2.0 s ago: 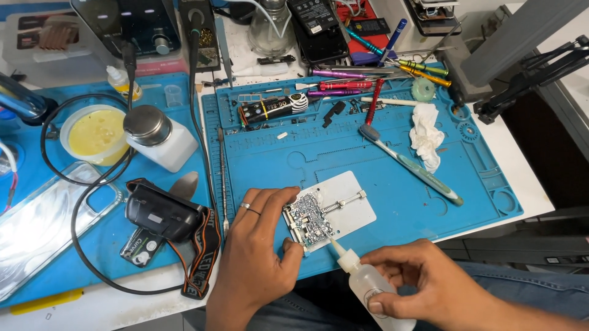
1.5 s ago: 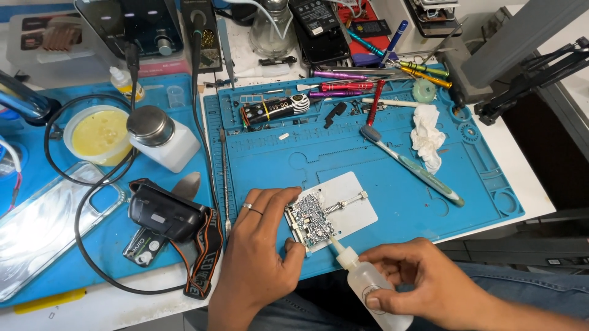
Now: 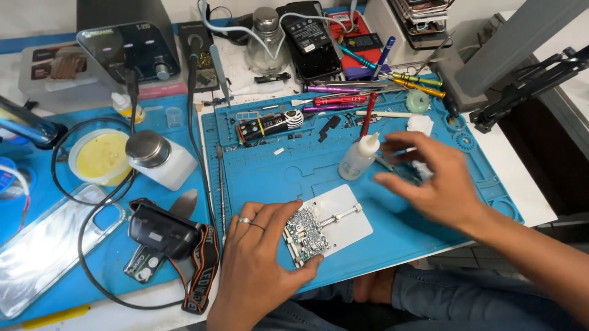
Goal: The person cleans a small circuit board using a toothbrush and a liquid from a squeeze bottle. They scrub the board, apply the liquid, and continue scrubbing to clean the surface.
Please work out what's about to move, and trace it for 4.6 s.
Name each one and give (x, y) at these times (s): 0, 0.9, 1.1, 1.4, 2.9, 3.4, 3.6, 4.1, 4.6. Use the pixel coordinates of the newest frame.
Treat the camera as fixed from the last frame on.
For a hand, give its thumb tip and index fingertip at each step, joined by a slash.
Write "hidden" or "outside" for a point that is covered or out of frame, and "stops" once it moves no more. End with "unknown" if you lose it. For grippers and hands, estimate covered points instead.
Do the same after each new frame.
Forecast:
green and white toothbrush: (411, 177) (384, 266) (373, 252) (370, 275) (372, 253) (375, 282) (379, 275) (361, 287) (351, 273)
small circuit board in metal clamp holder: (326, 226) (334, 239) stops
left hand: (319, 255)/(301, 203) (325, 273)/(306, 206) (325, 271)/(307, 204) (321, 268)/(305, 203) (324, 270)/(312, 205) (323, 270)/(311, 205) (326, 269)/(311, 204) (315, 277)/(311, 204) (320, 271)/(308, 201)
right hand: (376, 181)/(384, 140) (399, 284)/(375, 259) (387, 273)/(363, 232) (405, 296)/(364, 260) (406, 283)/(363, 235) (392, 317)/(367, 267) (412, 301)/(372, 261) outside/(353, 268) (384, 302)/(342, 255)

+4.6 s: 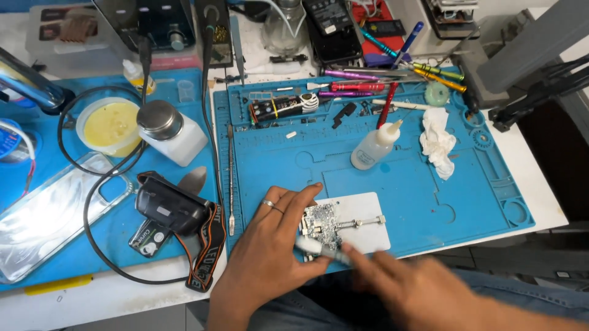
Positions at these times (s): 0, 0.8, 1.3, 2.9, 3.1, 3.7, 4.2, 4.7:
green and white toothbrush: (356, 264) (366, 230) (364, 248) (354, 268) (351, 260) (343, 236) stops
right hand: (387, 295)/(349, 245) (385, 271)/(355, 221) (385, 270)/(358, 223) (365, 311)/(360, 268) unknown

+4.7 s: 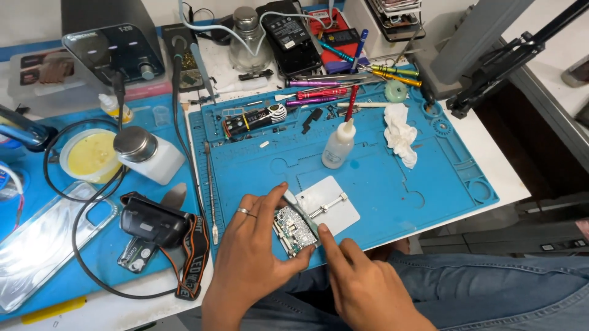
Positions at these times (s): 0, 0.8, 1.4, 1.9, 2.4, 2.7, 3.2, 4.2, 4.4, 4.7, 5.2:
green and white toothbrush: (320, 234) (338, 253) (330, 238) (320, 236) (317, 236) (348, 275) (340, 275) (330, 268) (320, 255) (315, 252) (311, 240)
left hand: (311, 247)/(286, 185) (312, 248)/(286, 185) (311, 247)/(286, 184) (312, 249)/(285, 183) (309, 249)/(280, 182) (311, 252)/(272, 177) (299, 255)/(268, 192) (294, 256)/(266, 197) (292, 255)/(265, 198) (292, 252)/(266, 201) (295, 257)/(271, 217)
right hand: (332, 279)/(325, 230) (352, 292)/(340, 248) (342, 287)/(335, 237) (333, 277)/(325, 231) (330, 279)/(320, 230) (360, 307)/(348, 276) (350, 309)/(341, 270) (348, 308)/(331, 262) (332, 296)/(321, 249) (327, 296)/(319, 246) (347, 316)/(337, 278)

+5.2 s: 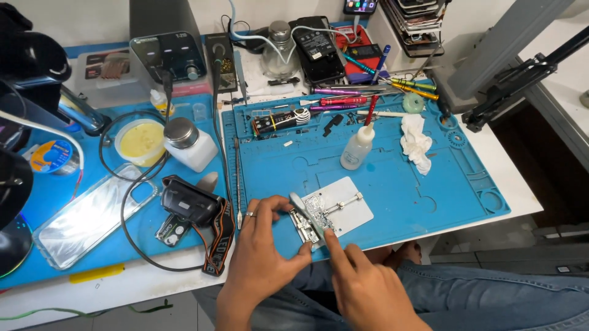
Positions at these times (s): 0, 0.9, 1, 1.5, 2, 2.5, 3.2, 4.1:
green and white toothbrush: (325, 238) (336, 258) (324, 233) (323, 235) (325, 233) (327, 237) (349, 279) (348, 257)
left hand: (312, 246)/(294, 207) (307, 244)/(291, 214) (308, 243)/(291, 215) (307, 243)/(292, 218) (307, 242)/(293, 217) (317, 243)/(297, 190) (319, 243)/(299, 192) (320, 245)/(301, 194)
right hand: (355, 313)/(348, 275) (349, 295)/(338, 250) (333, 275)/(327, 230) (333, 276)/(327, 232) (333, 276)/(329, 231) (334, 276)/(331, 231) (356, 313)/(351, 269) (359, 297)/(353, 252)

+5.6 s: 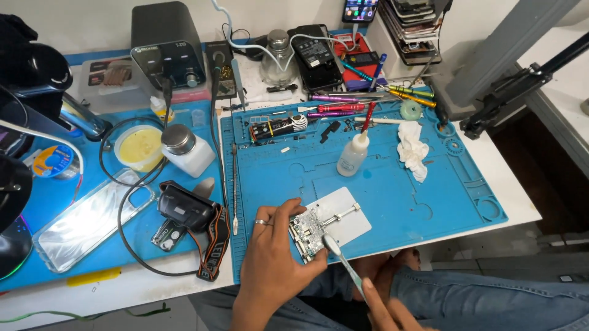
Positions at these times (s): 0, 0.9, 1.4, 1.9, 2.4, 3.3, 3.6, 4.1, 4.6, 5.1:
green and white toothbrush: (358, 281) (363, 288) (362, 289) (359, 288) (359, 291) (359, 279) (333, 242) (333, 241) (331, 245) (336, 255)
left hand: (323, 250)/(300, 204) (324, 251)/(300, 200) (323, 251)/(300, 200) (323, 255)/(302, 202) (318, 252)/(302, 203) (321, 255)/(299, 212) (319, 256)/(300, 210) (316, 256)/(299, 212) stops
right hand: (366, 317)/(360, 279) (373, 320)/(363, 285) (375, 317)/(363, 284) (370, 319)/(359, 283) (367, 324)/(359, 287) (370, 314)/(359, 273) (343, 285)/(335, 239) (342, 283)/(336, 238) (339, 288)/(333, 242) (343, 291)/(341, 249)

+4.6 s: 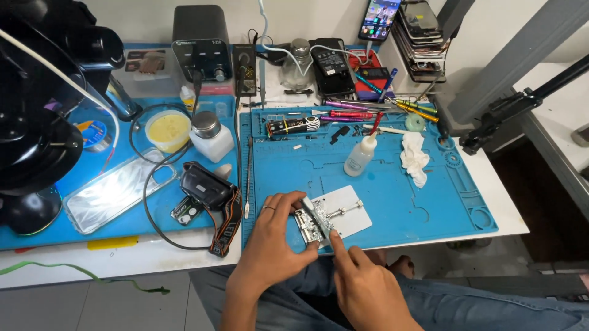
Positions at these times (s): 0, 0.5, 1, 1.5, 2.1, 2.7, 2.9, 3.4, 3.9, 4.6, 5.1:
green and white toothbrush: (331, 238) (335, 248) (335, 249) (339, 261) (346, 283) (348, 270) (336, 255) (343, 265) (340, 274) (328, 264) (328, 257)
left hand: (316, 241)/(308, 199) (316, 240)/(307, 201) (318, 239)/(306, 200) (317, 240)/(300, 197) (312, 240)/(300, 200) (313, 241)/(304, 208) stops
right hand: (335, 279)/(334, 235) (338, 282)/(340, 242) (334, 282)/(341, 250) (339, 297)/(345, 262) (349, 314)/(353, 281) (349, 296)/(356, 275) (338, 278)/(343, 258) (345, 288)/(350, 282) (355, 292)/(339, 295) (347, 281)/(327, 283) (349, 274)/(326, 276)

